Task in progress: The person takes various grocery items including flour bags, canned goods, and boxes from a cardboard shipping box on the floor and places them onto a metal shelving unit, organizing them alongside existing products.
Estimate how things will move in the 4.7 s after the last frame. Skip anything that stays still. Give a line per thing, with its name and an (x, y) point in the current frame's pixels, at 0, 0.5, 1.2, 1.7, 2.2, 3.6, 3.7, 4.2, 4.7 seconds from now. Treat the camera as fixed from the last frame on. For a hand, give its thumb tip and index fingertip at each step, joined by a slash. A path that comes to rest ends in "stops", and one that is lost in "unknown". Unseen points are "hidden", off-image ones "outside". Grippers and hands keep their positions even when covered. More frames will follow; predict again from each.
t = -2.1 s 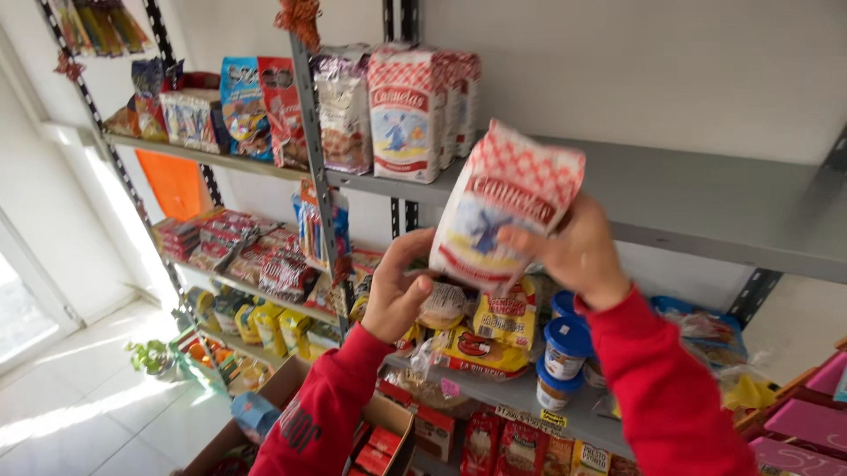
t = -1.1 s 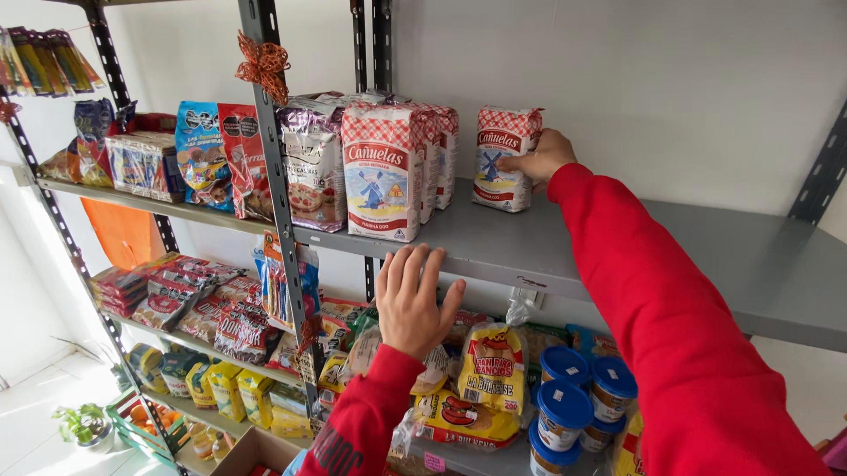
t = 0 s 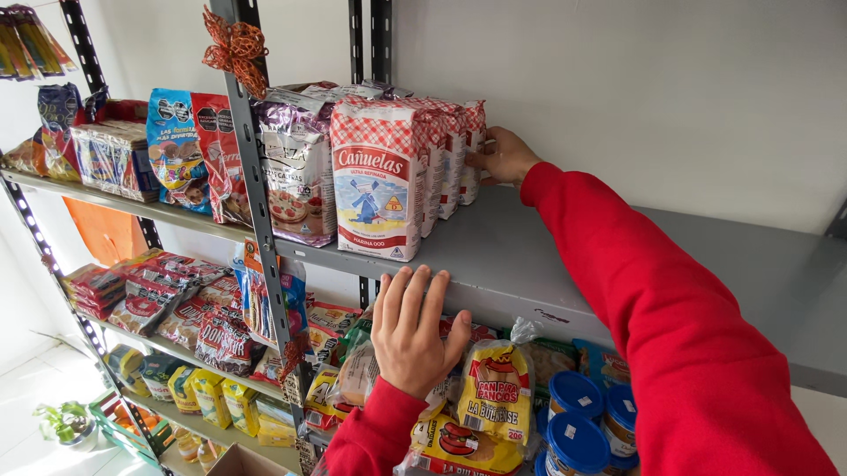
left hand: (462, 309)/(444, 277) (463, 311)/(445, 278) (459, 313)/(442, 278) (442, 370)/(431, 326) outside outside outside outside outside
right hand: (461, 159)/(469, 142) (462, 163)/(466, 138) (516, 248)/(504, 235) (557, 466)/(512, 443) outside outside outside outside outside

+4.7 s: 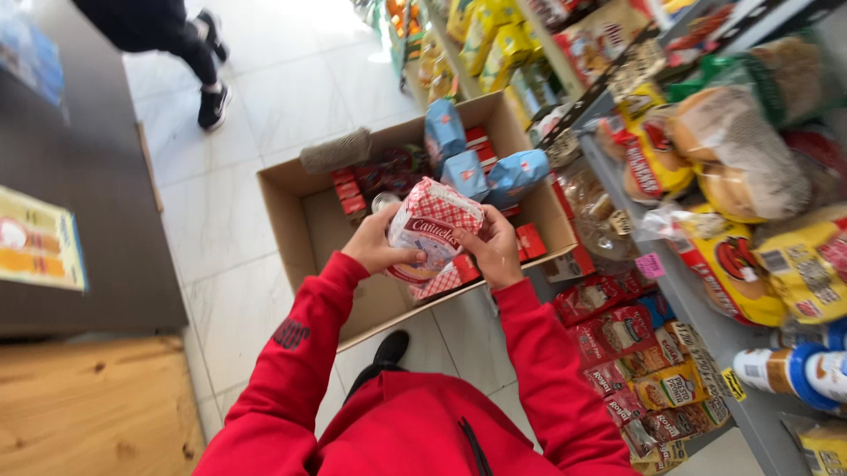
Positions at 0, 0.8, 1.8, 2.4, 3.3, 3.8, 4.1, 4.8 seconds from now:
red-checkered Cañuelas flour bag: (433, 231) (673, 290) hidden outside outside outside outside outside
left hand: (432, 259)/(424, 213) (653, 325)/(663, 258) outside outside outside outside outside outside
right hand: (450, 234)/(464, 211) (650, 326)/(698, 280) unknown

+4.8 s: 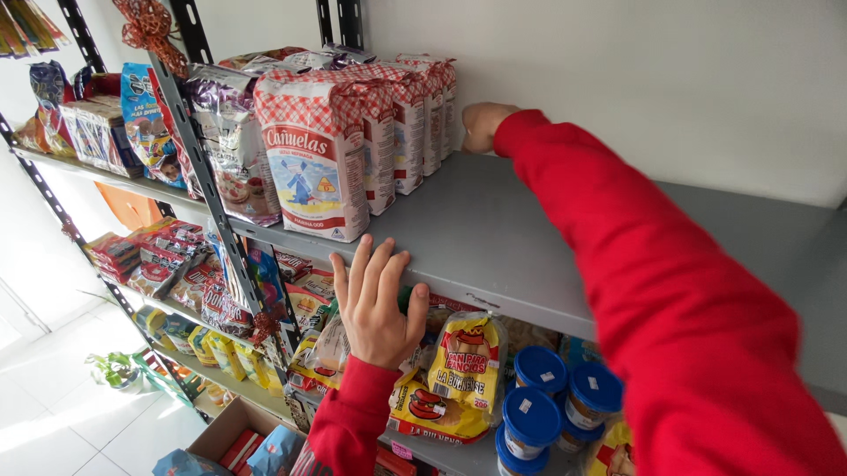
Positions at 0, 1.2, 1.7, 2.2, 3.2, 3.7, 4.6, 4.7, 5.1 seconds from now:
red-checkered Cañuelas flour bag: hidden outside outside outside outside outside (519, 126) (507, 135) (484, 124)
left hand: (422, 284)/(406, 255) outside outside outside outside outside/(289, 458) (418, 311)/(407, 251) (418, 307)/(404, 253) (415, 293)/(402, 252)
right hand: (464, 145)/(476, 143) outside outside outside outside outside/(326, 459) (510, 136)/(571, 97) (504, 136)/(559, 97) (476, 131)/(523, 103)

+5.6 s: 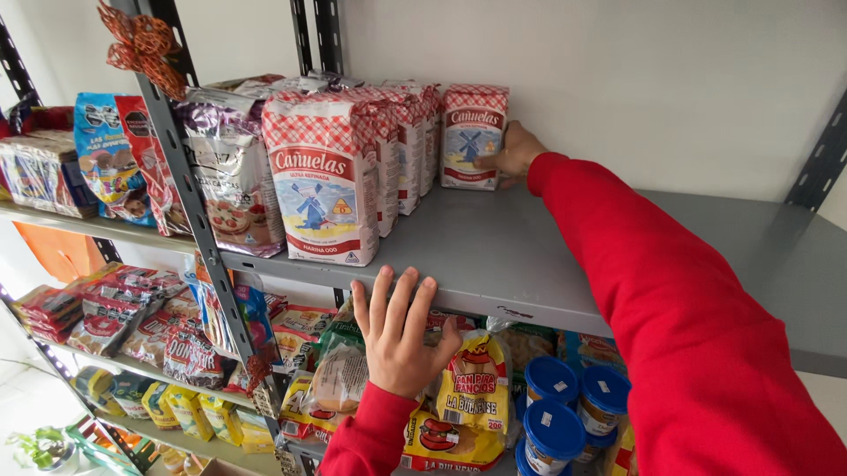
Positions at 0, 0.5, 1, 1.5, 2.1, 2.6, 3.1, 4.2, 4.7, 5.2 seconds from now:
left hand: (444, 316)/(433, 284) (440, 316)/(432, 285) (445, 319)/(435, 285) (441, 322)/(436, 288) outside outside outside outside outside outside
right hand: (471, 162)/(491, 139) (467, 179)/(490, 147) (514, 212)/(535, 191) outside/(610, 426) outside outside outside outside outside outside

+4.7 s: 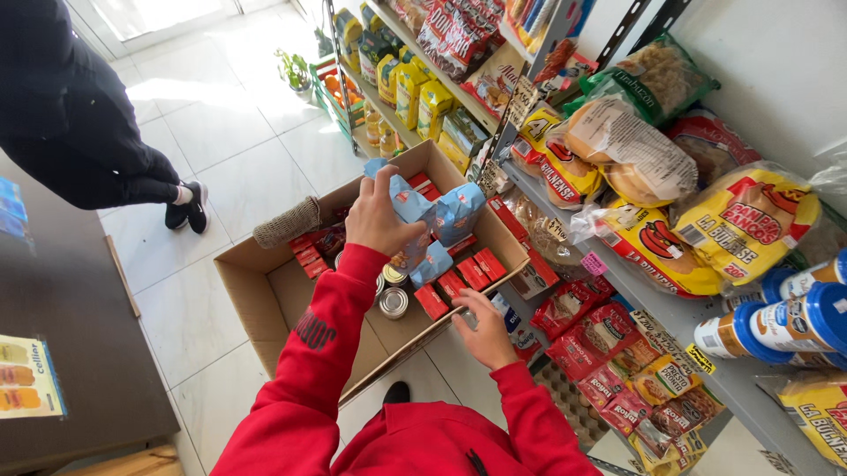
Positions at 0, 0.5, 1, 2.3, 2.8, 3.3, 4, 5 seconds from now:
light blue Caserita flour bag: (409, 218) (557, 239) outside outside outside outside outside hidden
left hand: (422, 224)/(395, 170) (585, 283)/(586, 186) outside outside outside outside outside (398, 231)/(383, 216)
right hand: (453, 316)/(453, 302) (520, 264)/(563, 239) outside outside outside outside outside unknown

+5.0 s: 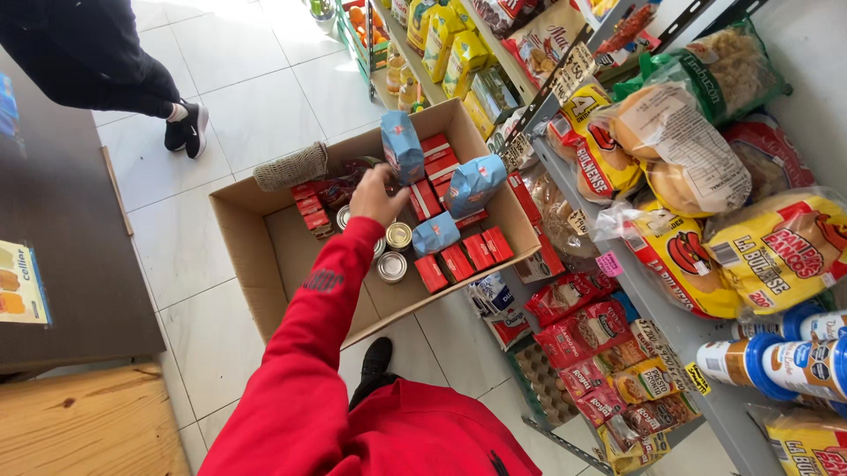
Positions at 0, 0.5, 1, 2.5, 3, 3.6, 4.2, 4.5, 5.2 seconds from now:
light blue Caserita flour bag: (402, 145) (404, 147) (422, 164) hidden outside outside outside hidden hidden
left hand: (408, 192)/(395, 173) (410, 163)/(404, 107) (433, 172)/(427, 130) outside outside outside outside outside (442, 254)/(439, 229)

